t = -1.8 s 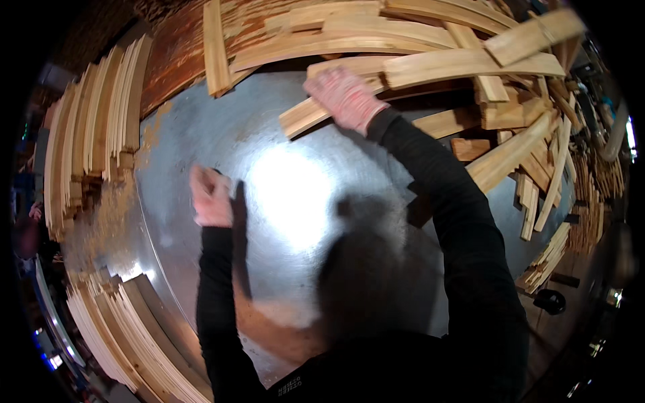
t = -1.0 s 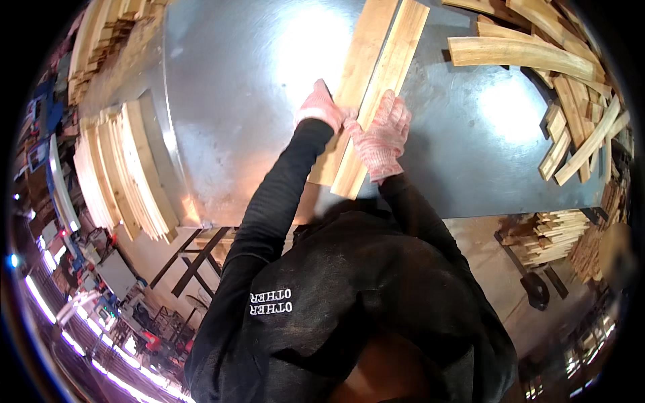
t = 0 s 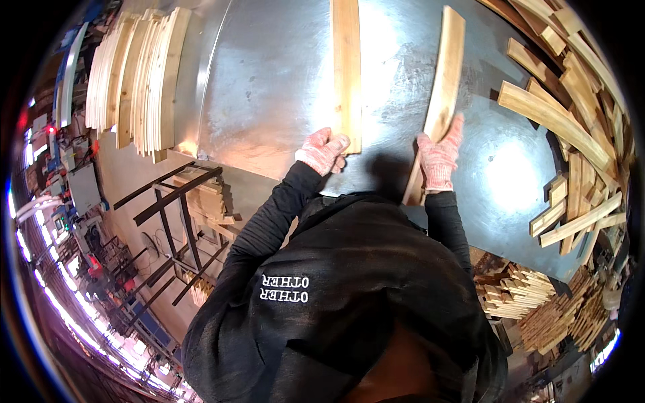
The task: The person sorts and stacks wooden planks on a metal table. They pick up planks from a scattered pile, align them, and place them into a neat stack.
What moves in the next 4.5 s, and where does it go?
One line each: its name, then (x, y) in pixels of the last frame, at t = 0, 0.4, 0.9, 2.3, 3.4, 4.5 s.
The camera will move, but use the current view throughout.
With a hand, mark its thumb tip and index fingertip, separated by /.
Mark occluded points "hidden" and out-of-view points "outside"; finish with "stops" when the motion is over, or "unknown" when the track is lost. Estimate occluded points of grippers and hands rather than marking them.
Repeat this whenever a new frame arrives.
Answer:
light wooden plank: (347, 65) outside hidden hidden hidden hidden
light wooden plank: (442, 99) (419, 79) (406, 63) (261, 62) stops
light wooden plank: hidden hidden hidden hidden (437, 60) (387, 37)
pair of wooden planks: hidden hidden hidden outside (514, 35) (500, 3)
left hand: (345, 137)/(345, 140) (298, 38)/(298, 44) outside (345, 66)/(342, 69) (431, 134)/(413, 89) (357, 96)/(379, 77)
right hand: (424, 133)/(459, 116) (405, 112)/(414, 86) (384, 91)/(400, 68) unknown

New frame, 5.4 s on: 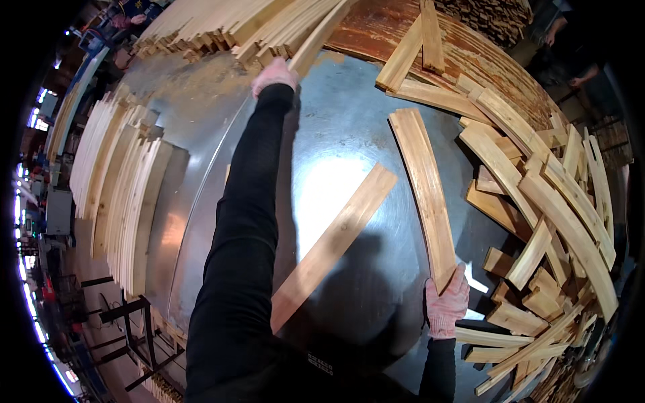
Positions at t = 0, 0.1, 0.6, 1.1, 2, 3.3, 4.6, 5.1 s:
light wooden plank: (230, 253) (230, 253) (230, 253) (230, 253) (230, 253) (260, 243) (226, 243) (154, 213)
light wooden plank: (333, 244) (333, 244) (333, 244) (353, 274) (338, 280) (264, 260) (224, 249) (155, 222)
light wooden plank: (317, 38) (315, 45) (314, 26) stops
pair of wooden planks: (428, 191) (432, 193) (432, 213) (384, 290) (349, 282) (274, 260) (230, 250) (163, 223)
pair of pale wooden planks: hidden hidden hidden hidden (548, 211) (358, 297) (238, 245) (168, 226)
left hand: (295, 77)/(280, 75) (296, 79)/(282, 74) (326, 245)/(311, 195) (361, 309)/(361, 290) (327, 339)/(307, 316) (277, 315)/(238, 293) (220, 295)/(212, 282) (161, 284)/(141, 266)
right hand: (429, 282)/(464, 264) (427, 287)/(466, 267) (430, 287)/(447, 271) (364, 339)/(372, 321) (532, 275)/(551, 267) (326, 355)/(331, 334) (232, 298)/(252, 269) (207, 287)/(205, 264)

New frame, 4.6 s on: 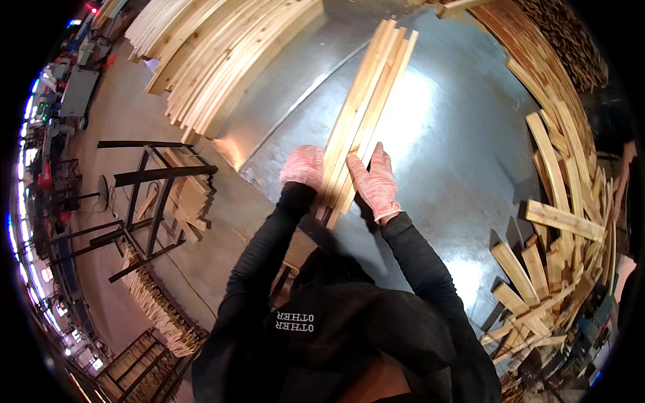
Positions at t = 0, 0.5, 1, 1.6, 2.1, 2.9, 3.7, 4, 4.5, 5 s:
light wooden plank: (351, 111) (262, 63) hidden hidden hidden hidden hidden hidden hidden hidden
light wooden plank: (358, 113) (272, 67) hidden hidden hidden hidden hidden hidden hidden hidden
pair of wooden planks: (366, 115) (276, 72) hidden hidden hidden hidden hidden hidden hidden hidden
pair of pale wooden planks: (379, 113) (282, 78) hidden hidden hidden hidden hidden hidden hidden hidden
light wooden plank: hidden hidden (544, 210) (489, 184) (498, 190) (463, 227) (425, 193) (442, 204) (465, 207) (451, 221)
light wooden plank: hidden hidden hidden (549, 217) (529, 217) (487, 216) (430, 202) (447, 210) (467, 215) (455, 235)
pair of wooden planks: hidden hidden hidden hidden (557, 298) (536, 298) (492, 249) (451, 221) (470, 222) (461, 236)
wide wooden plank: hidden hidden hidden hidden hidden (513, 283) (513, 283) (513, 283) (515, 283) (482, 261)
light wooden plank: hidden hidden hidden hidden hidden hidden hidden hidden (547, 298) (540, 262)
left hand: (331, 158)/(318, 145) (244, 136)/(223, 110) (434, 165)/(438, 165) (462, 245)/(455, 230) (454, 236)/(460, 213) (449, 267)/(451, 249) (413, 239)/(397, 218) (426, 261)/(409, 219) (432, 267)/(442, 237) (479, 280)/(475, 269)
right hand: (349, 163)/(378, 141) (340, 138)/(343, 116) (512, 205)/(519, 211) (557, 222)/(562, 226) (566, 290)/(568, 312) (507, 313)/(528, 315) (488, 273)/(499, 254) (450, 224)/(440, 220) (503, 270)/(530, 253) (510, 269)/(535, 269)

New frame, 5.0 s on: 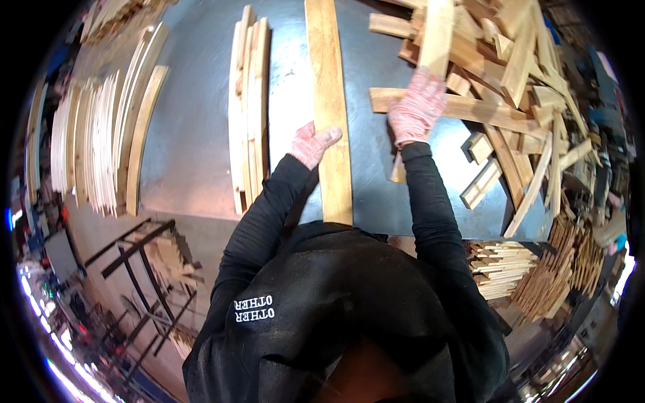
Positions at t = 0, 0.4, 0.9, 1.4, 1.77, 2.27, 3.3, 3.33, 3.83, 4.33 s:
wide wooden plank: (330, 111) (304, 126) (191, 134) (244, 141) (242, 137) (193, 157) (89, 163) (88, 162) (75, 158) (88, 134)
light wooden plank: (431, 55) (394, 72) (345, 99) (297, 114) (288, 117) (299, 106) (313, 67) (315, 67) (345, 67) (352, 95)
left hand: (341, 131)/(336, 125) (308, 125)/(307, 114) (203, 144)/(201, 136) (247, 147)/(249, 142) (249, 145)/(249, 140) (195, 156)/(198, 147) (110, 192)/(102, 195) (107, 189)/(100, 192) (86, 174)/(78, 172) (89, 155)/(71, 155)
right hand: (400, 93)/(428, 66) (462, 117)/(455, 84) (326, 90)/(346, 82) (280, 87)/(295, 86) (274, 123)/(293, 113) (284, 105)/(302, 70) (323, 118)/(333, 86) (324, 115)/(334, 84) (345, 117)/(351, 85) (329, 129)/(345, 104)

